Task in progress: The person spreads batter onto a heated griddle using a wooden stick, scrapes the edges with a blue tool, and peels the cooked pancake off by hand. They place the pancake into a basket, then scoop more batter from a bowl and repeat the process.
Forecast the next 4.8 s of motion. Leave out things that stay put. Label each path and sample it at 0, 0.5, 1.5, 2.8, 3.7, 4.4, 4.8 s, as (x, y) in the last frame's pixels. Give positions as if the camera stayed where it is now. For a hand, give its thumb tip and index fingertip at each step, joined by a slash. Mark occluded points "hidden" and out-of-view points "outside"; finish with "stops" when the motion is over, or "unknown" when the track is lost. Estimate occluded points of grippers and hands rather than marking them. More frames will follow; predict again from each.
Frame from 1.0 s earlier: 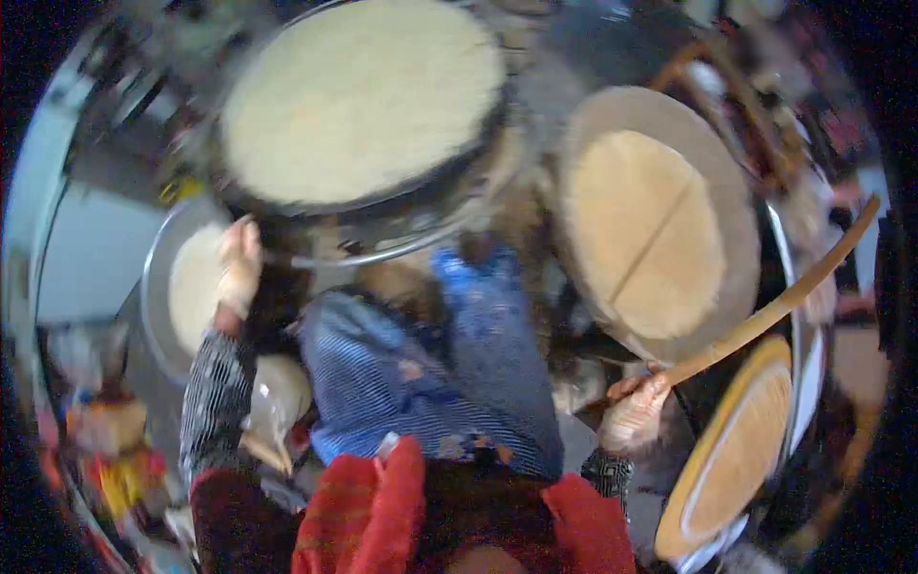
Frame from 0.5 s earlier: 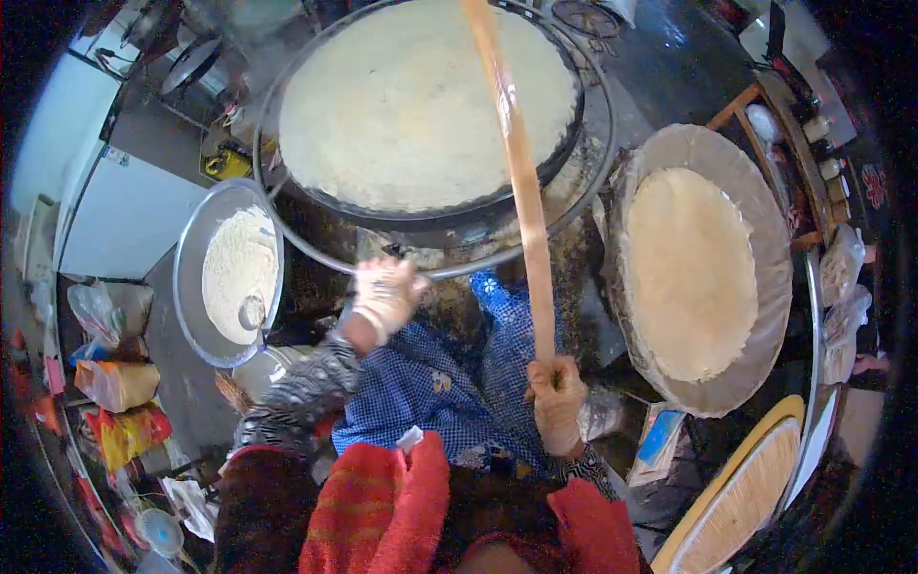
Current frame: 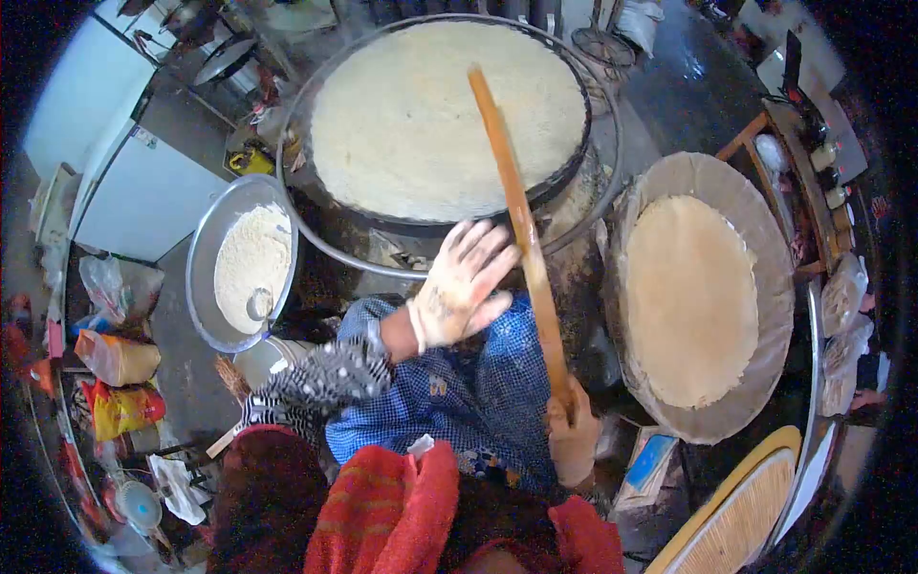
long wooden spreading stick: (526, 237) (519, 247) (502, 165) (577, 247) (339, 215) (325, 219) (548, 251)
left hand: (504, 302)/(515, 249) (512, 241)/(520, 184) (496, 152)/(493, 116) (571, 247)/(591, 187) (340, 217)/(319, 171) (436, 303)/(429, 276) (537, 256)/(555, 193)
right hand: (554, 404)/(560, 383) (521, 384)/(529, 359) (525, 256)/(523, 246) (574, 356)/(574, 336) (386, 289)/(388, 267) (386, 295)/(386, 266) (530, 396)/(544, 372)

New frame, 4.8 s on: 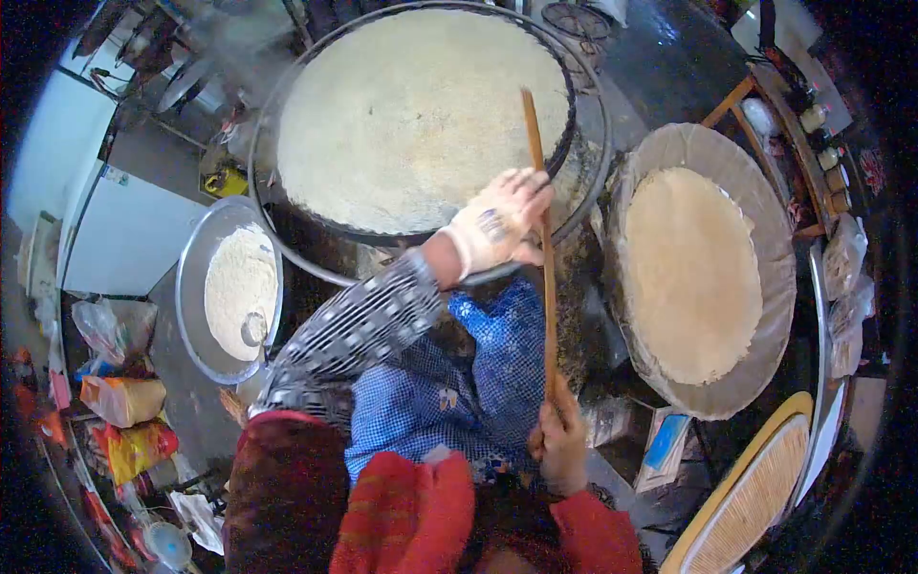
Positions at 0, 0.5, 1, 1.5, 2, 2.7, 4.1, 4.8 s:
long wooden spreading stick: (548, 251) (400, 204) (516, 208) (444, 221) (397, 192) (550, 215) (539, 224) (449, 174)
round rotating griddle with metal ring: (425, 126) (425, 126) (425, 126) (425, 126) (470, 111) stops
left hand: (536, 257)/(549, 188) (379, 185)/(381, 155) (506, 216)/(508, 145) (424, 203)/(424, 165) (395, 250)/(385, 235) (548, 243)/(554, 182) (531, 218)/(544, 174) (355, 226)/(358, 205)
right hand: (544, 404)/(555, 375) (462, 297)/(447, 279) (530, 366)/(541, 333) (512, 332)/(495, 308) (457, 265)/(453, 245) (571, 366)/(575, 340) (541, 350)/(547, 327) (477, 264)/(474, 236)

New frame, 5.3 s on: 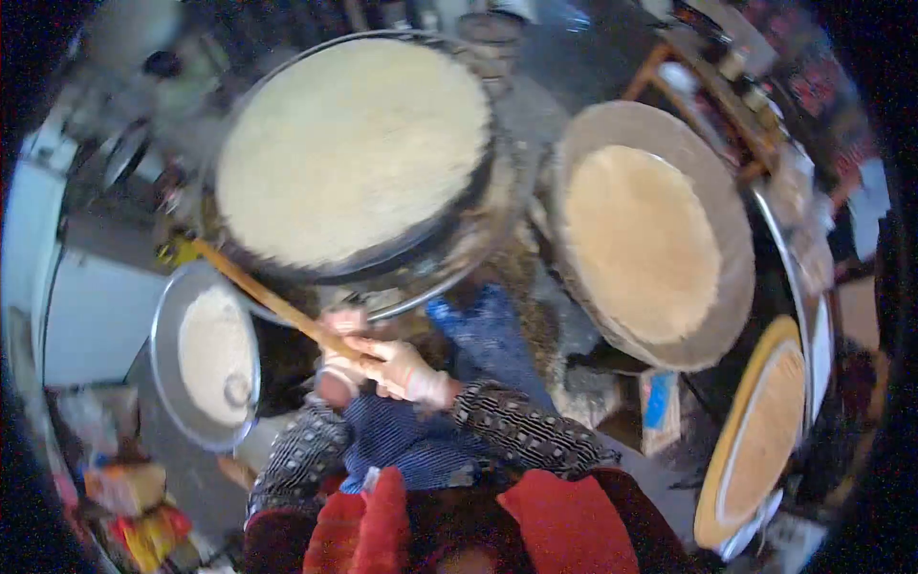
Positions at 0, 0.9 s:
long wooden spreading stick: (280, 306) (364, 194)
left hand: (373, 337)/(361, 320) (351, 178)/(337, 159)
right hand: (357, 366)/(345, 343) (426, 261)/(408, 254)

